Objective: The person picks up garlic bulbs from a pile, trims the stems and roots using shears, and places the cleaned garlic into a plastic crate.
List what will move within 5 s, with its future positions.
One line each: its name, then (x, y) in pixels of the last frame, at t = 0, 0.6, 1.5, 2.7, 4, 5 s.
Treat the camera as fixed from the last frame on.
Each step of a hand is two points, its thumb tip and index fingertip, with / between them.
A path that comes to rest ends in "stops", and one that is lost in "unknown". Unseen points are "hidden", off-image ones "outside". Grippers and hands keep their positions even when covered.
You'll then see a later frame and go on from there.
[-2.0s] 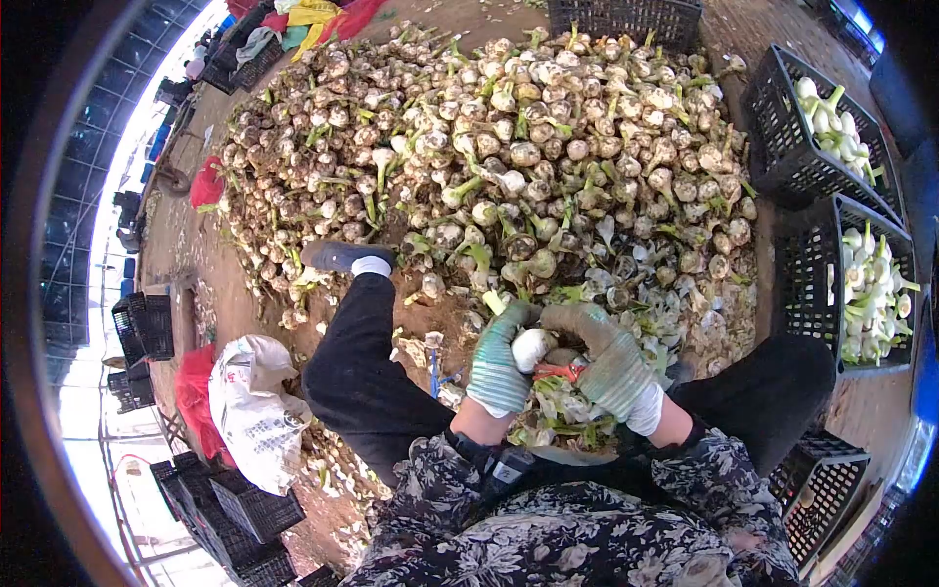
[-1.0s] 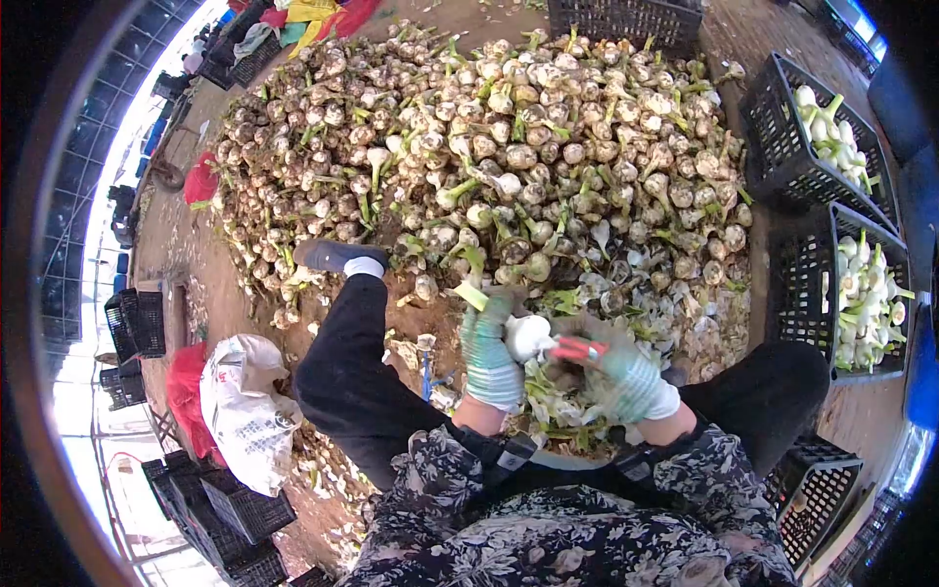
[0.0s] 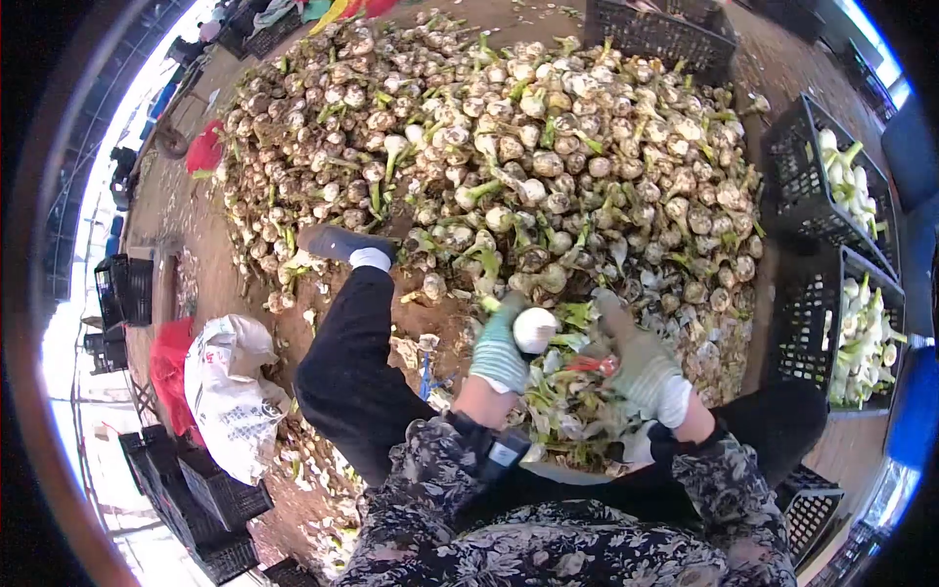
red-handled shears: (590, 364) (760, 208) (701, 336) (675, 360) (674, 359) (634, 393)
garlic bulb with stem: (534, 329) (736, 219) hidden hidden hidden hidden
garlic bulb with stem: hidden hidden (678, 335) (657, 340) (632, 381) (613, 375)
left hand: (521, 289)/(533, 300) (425, 276)/(429, 277) (659, 331)/(667, 303) (647, 324)/(658, 317) (634, 411)/(624, 335) (616, 394)/(611, 352)
right hand: (578, 366)/(580, 326) (770, 198)/(746, 205) (702, 343)/(688, 308) (680, 356)/(686, 326) (659, 368)/(645, 356) (648, 376)/(646, 363)

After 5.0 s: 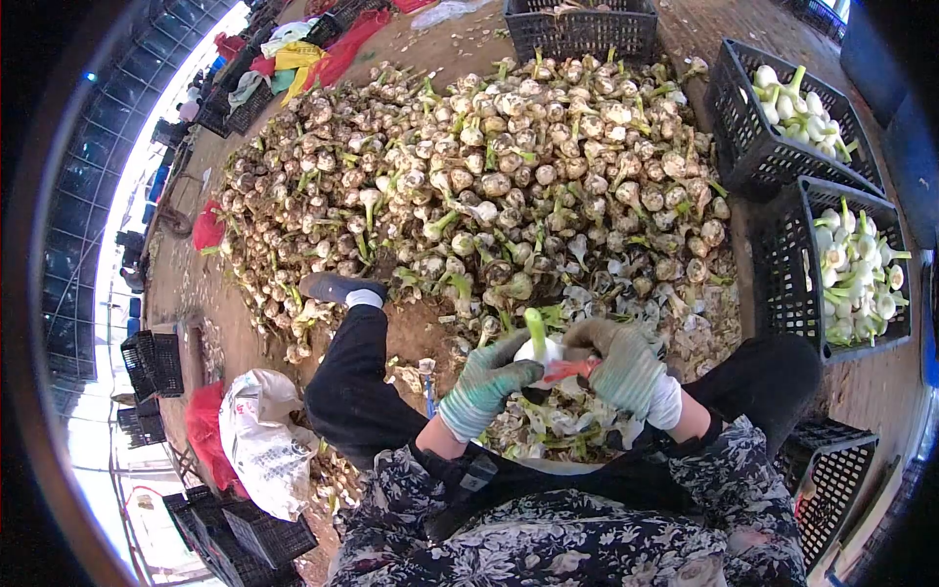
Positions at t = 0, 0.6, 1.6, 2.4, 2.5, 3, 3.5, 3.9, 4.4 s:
red-handled shears: (565, 370) (549, 366) (557, 380) (818, 353) (836, 349) (895, 330) (850, 285) (861, 214) (631, 331)
garlic bulb with stem: (538, 355) (519, 341) (508, 350) hidden hidden hidden hidden hidden hidden
garlic bulb with stem: hidden hidden hidden hidden hidden hidden (514, 311) (545, 315) (580, 324)
left hand: (537, 370)/(540, 336) (505, 322)/(520, 308) (488, 327)/(503, 309) (468, 338)/(481, 349) (466, 340)/(474, 353) (454, 315)/(464, 323) (488, 294)/(504, 301) (510, 292)/(544, 297) (571, 334)/(562, 291)
right hand: (575, 351)/(571, 339) (563, 351)/(564, 329) (539, 372)/(535, 323) (870, 216)/(851, 205) (852, 212)/(832, 202) (892, 322)/(893, 319) (847, 274)/(848, 285) (862, 216)/(853, 197) (627, 328)/(617, 287)

